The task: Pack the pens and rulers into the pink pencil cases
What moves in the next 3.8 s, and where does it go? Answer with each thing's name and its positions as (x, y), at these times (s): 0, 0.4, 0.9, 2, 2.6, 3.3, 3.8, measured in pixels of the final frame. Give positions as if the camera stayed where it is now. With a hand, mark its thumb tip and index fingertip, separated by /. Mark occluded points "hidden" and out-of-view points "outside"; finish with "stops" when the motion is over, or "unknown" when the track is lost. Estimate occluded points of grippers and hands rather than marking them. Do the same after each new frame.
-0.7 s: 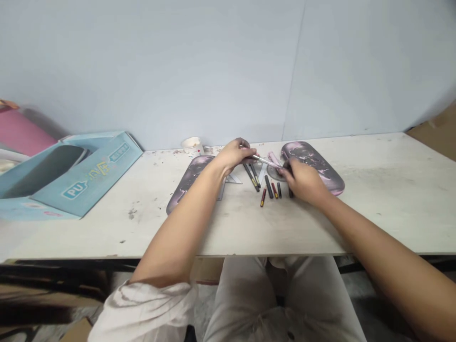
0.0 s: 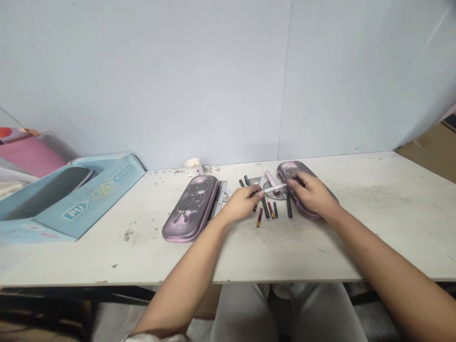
slim pale pink pen: (274, 188) (271, 187) (266, 183) (275, 173) (274, 179) (270, 185) (266, 198)
left hand: (266, 193)/(263, 201) (261, 192)/(260, 197) (258, 189)/(257, 193) (252, 184)/(252, 193) (255, 187)/(256, 189) (263, 187)/(263, 187) (233, 185)/(223, 176)
right hand: (288, 182)/(289, 186) (281, 179)/(281, 185) (278, 179)/(277, 179) (284, 171)/(283, 171) (285, 179)/(280, 175) (277, 180)/(283, 192) (307, 193)/(307, 182)

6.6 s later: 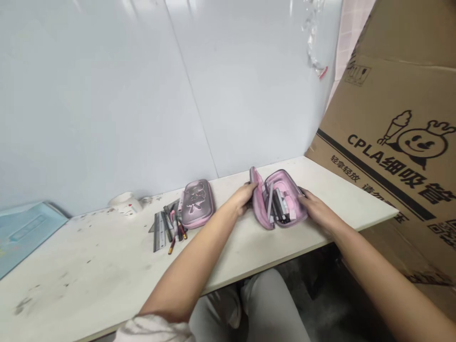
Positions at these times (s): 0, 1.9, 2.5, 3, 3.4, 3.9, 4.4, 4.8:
pink and black pencil case: (278, 199) (231, 172) (239, 173) (247, 175) (257, 177) (265, 168) (284, 177) (275, 182)
bunch of pens and rulers: (279, 205) (242, 206) (226, 217) (234, 216) (236, 207) (236, 207) (236, 207) (232, 197)
left hand: (261, 179)/(259, 181) (217, 168)/(237, 167) unknown
right hand: (296, 193)/(292, 184) (260, 166)/(258, 151) (218, 206)/(225, 212) (241, 214)/(245, 215) (294, 182)/(296, 182) (305, 153)/(305, 155) (294, 174)/(299, 167) (240, 209)/(246, 192)

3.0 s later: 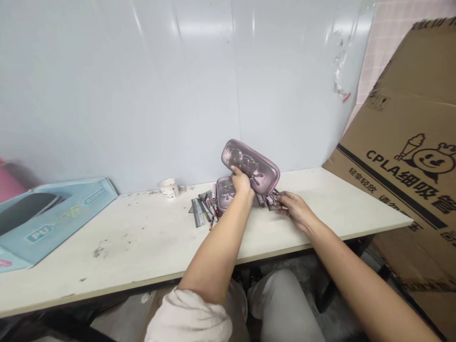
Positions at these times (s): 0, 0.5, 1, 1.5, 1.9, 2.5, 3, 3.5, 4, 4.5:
pink and black pencil case: (288, 164) (299, 165) (300, 162) (309, 176) (300, 180) stops
slim pale pink pen: hidden hidden hidden hidden hidden hidden hidden hidden (280, 177) (289, 173)
bunch of pens and rulers: (269, 199) (271, 192) (271, 192) (271, 192) (266, 186) (265, 187) (263, 186) (265, 190) (276, 191) (276, 191)
right hand: (277, 197)/(278, 199) (322, 176)/(323, 177) (332, 155)/(332, 156) (317, 175)/(320, 171) (267, 200)/(272, 187) (266, 187)/(267, 185) (260, 205)/(263, 202) (267, 195)/(271, 196) (287, 173)/(292, 184) (294, 174)/(293, 177)

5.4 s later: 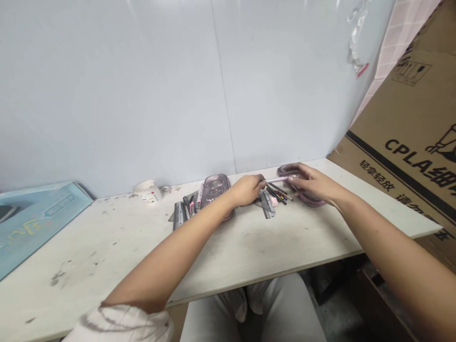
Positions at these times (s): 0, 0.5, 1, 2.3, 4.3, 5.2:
pink and black pencil case: (215, 194) (215, 194) (215, 194) (215, 194) (223, 198) (209, 183)
slim pale pink pen: (278, 180) (275, 181) (290, 181) hidden hidden hidden
left hand: (266, 183)/(264, 190) (265, 185)/(261, 193) (257, 185)/(255, 186) (275, 186)/(269, 185) (219, 203)/(215, 188) (200, 202)/(199, 183)
right hand: (288, 178)/(284, 175) (283, 179)/(284, 180) (300, 181)/(296, 181) (286, 186)/(289, 197) (228, 212)/(230, 201) (237, 197)/(244, 189)

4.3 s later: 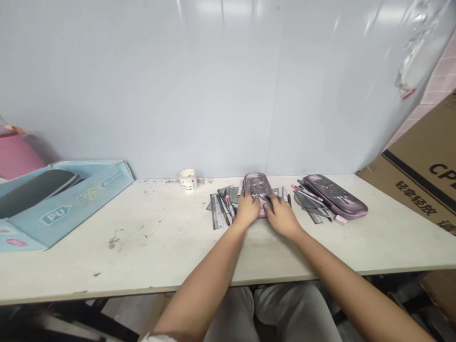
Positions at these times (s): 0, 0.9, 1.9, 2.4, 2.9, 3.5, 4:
pink and black pencil case: (257, 193) (252, 174) (256, 179) (269, 183) (267, 164) (251, 168) (252, 175)
left hand: (257, 196)/(253, 182) (243, 191)/(245, 174) (248, 196)/(258, 179) (255, 194)/(260, 179) (264, 184)/(258, 172) (254, 182)/(249, 180) (250, 184)/(252, 187)
right hand: (267, 205)/(267, 196) (283, 191)/(289, 185) (286, 195)/(284, 193) (308, 185)/(307, 186) (293, 190)/(288, 192) (295, 177)/(293, 180) (278, 189)/(277, 189)

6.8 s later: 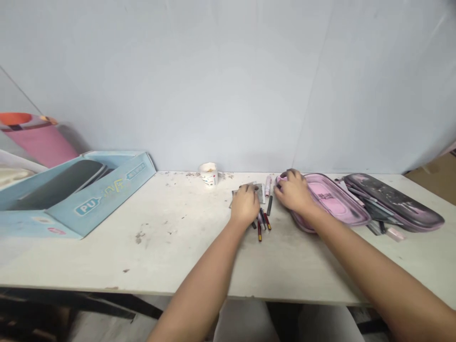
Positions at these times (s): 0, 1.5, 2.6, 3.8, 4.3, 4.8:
thick pink highlighter: (268, 185) (273, 205) (245, 198) (274, 199) (262, 193) hidden
short black marker: (269, 205) (269, 205) (269, 205) (291, 189) hidden hidden
left hand: (256, 192)/(258, 189) (280, 197)/(277, 195) (235, 180)/(245, 185) (280, 204)/(282, 200) (267, 194)/(272, 187) unknown
right hand: (276, 187)/(279, 186) (280, 190)/(277, 180) (280, 213)/(279, 214) (298, 188)/(305, 182) (288, 201)/(283, 196) (284, 214)/(282, 210)

